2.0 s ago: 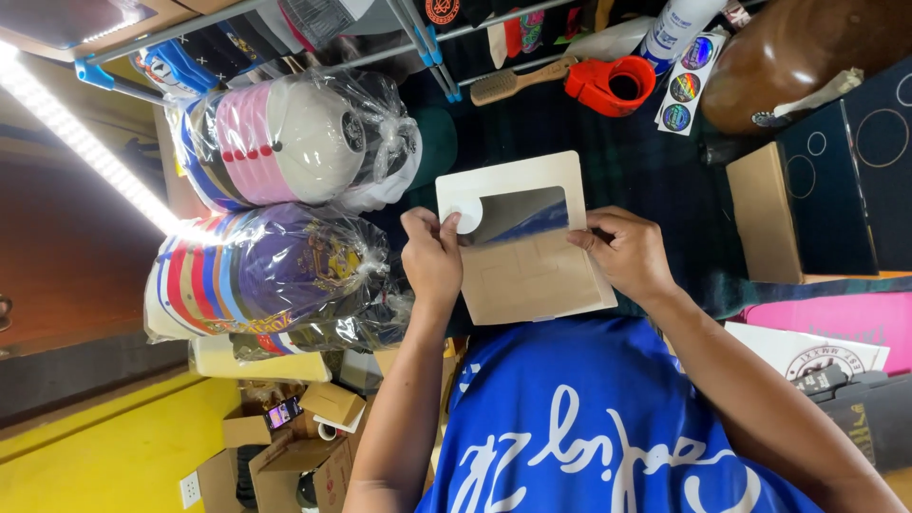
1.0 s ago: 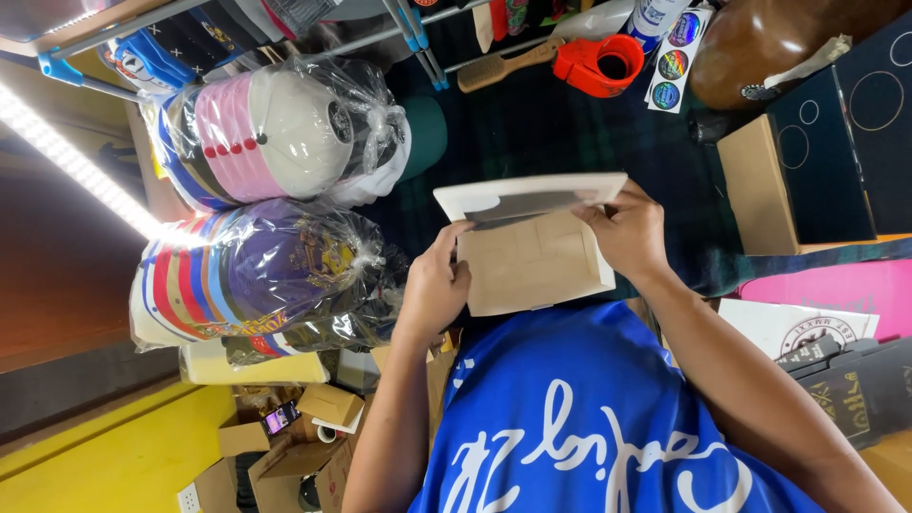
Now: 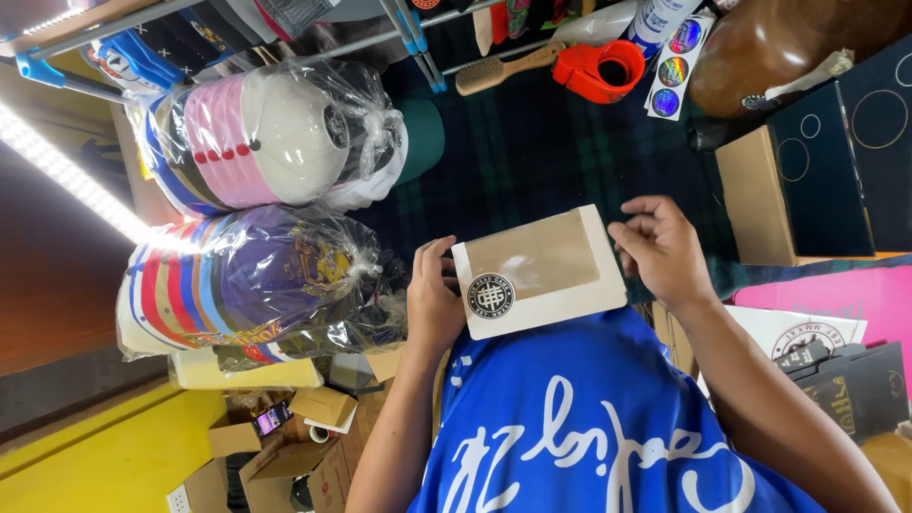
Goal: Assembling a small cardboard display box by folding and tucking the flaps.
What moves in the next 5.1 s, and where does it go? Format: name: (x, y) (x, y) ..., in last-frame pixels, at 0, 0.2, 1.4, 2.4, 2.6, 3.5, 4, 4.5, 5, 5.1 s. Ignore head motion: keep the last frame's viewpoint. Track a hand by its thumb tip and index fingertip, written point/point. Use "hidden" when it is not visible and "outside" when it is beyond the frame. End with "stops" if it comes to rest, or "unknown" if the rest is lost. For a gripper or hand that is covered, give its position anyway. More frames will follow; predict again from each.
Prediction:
white cardboard window box: (539, 271) (539, 270) (529, 261) (525, 251) (525, 250) (525, 247) (533, 215) (540, 202) stops
left hand: (478, 278)/(449, 238) (479, 275)/(450, 241) (479, 305)/(468, 272) (485, 300)/(464, 299) (480, 301)/(464, 299) (464, 303)/(471, 294) (497, 289)/(494, 291) (560, 257)/(563, 250) (567, 258)/(573, 252) (568, 259)/(574, 255)
right hand: (615, 229)/(620, 211) (612, 258)/(616, 232) (596, 300)/(595, 286) (602, 271)/(599, 271) (600, 273)/(593, 274) (602, 280)/(593, 282) (612, 222)/(609, 217) (613, 219)/(613, 212) stops

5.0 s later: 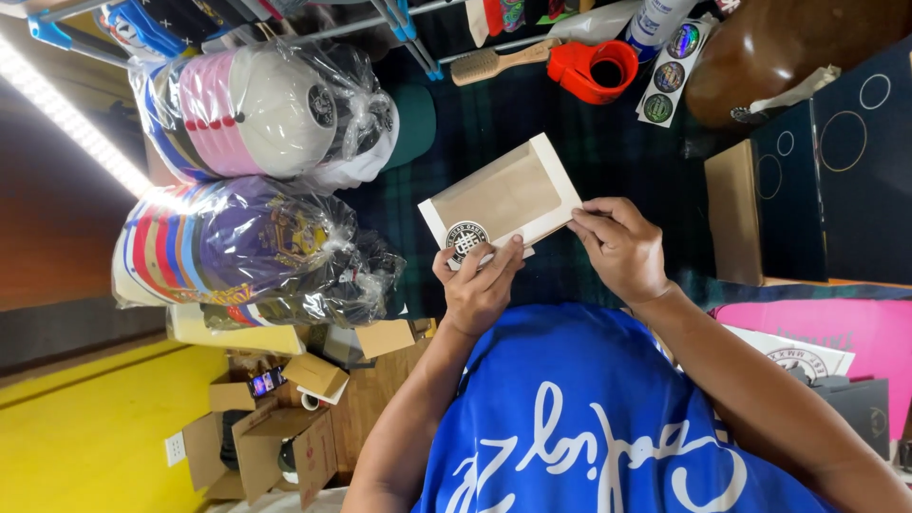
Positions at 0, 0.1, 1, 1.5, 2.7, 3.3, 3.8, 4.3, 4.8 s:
white cardboard window box: (500, 200) (499, 200) (500, 202) (500, 199) (511, 204) (503, 205) (506, 213) (506, 225) (529, 231)
left hand: (515, 254)/(522, 249) (516, 255)/(523, 252) (523, 256)/(520, 250) (524, 251)/(524, 251) (520, 261)/(500, 171) (468, 248)/(407, 176) (457, 225)/(449, 186) (451, 257)/(429, 184) (454, 300)/(442, 238)
right hand: (571, 216)/(570, 210) (571, 218)/(570, 211) (578, 215)/(573, 213) (575, 214)/(572, 212) (569, 239)/(572, 232) (521, 255)/(553, 210) (518, 259)/(554, 218) (520, 277)/(607, 223) (582, 284)/(588, 283)

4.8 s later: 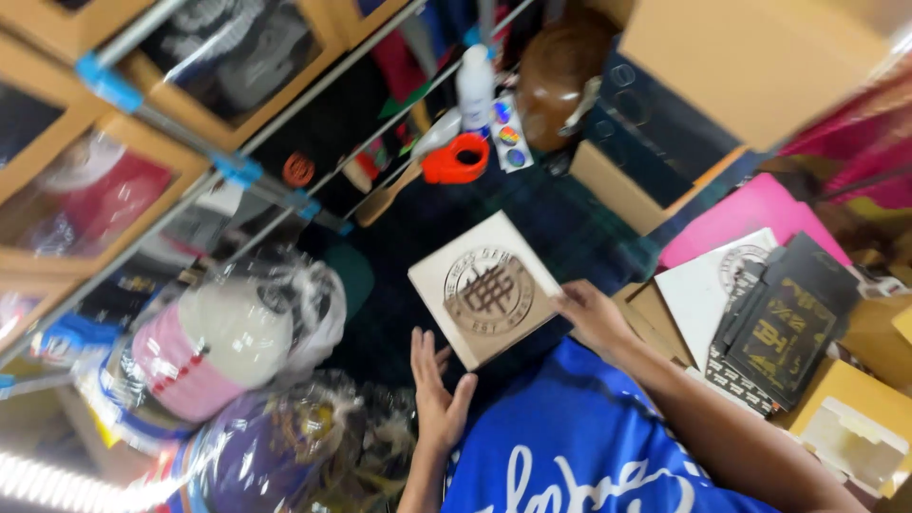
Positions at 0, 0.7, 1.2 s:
white cardboard window box: (487, 289) (487, 295) outside
left hand: (470, 376)/(427, 334) (473, 362)/(451, 335) outside
right hand: (554, 300)/(557, 297) (566, 314)/(568, 295) outside

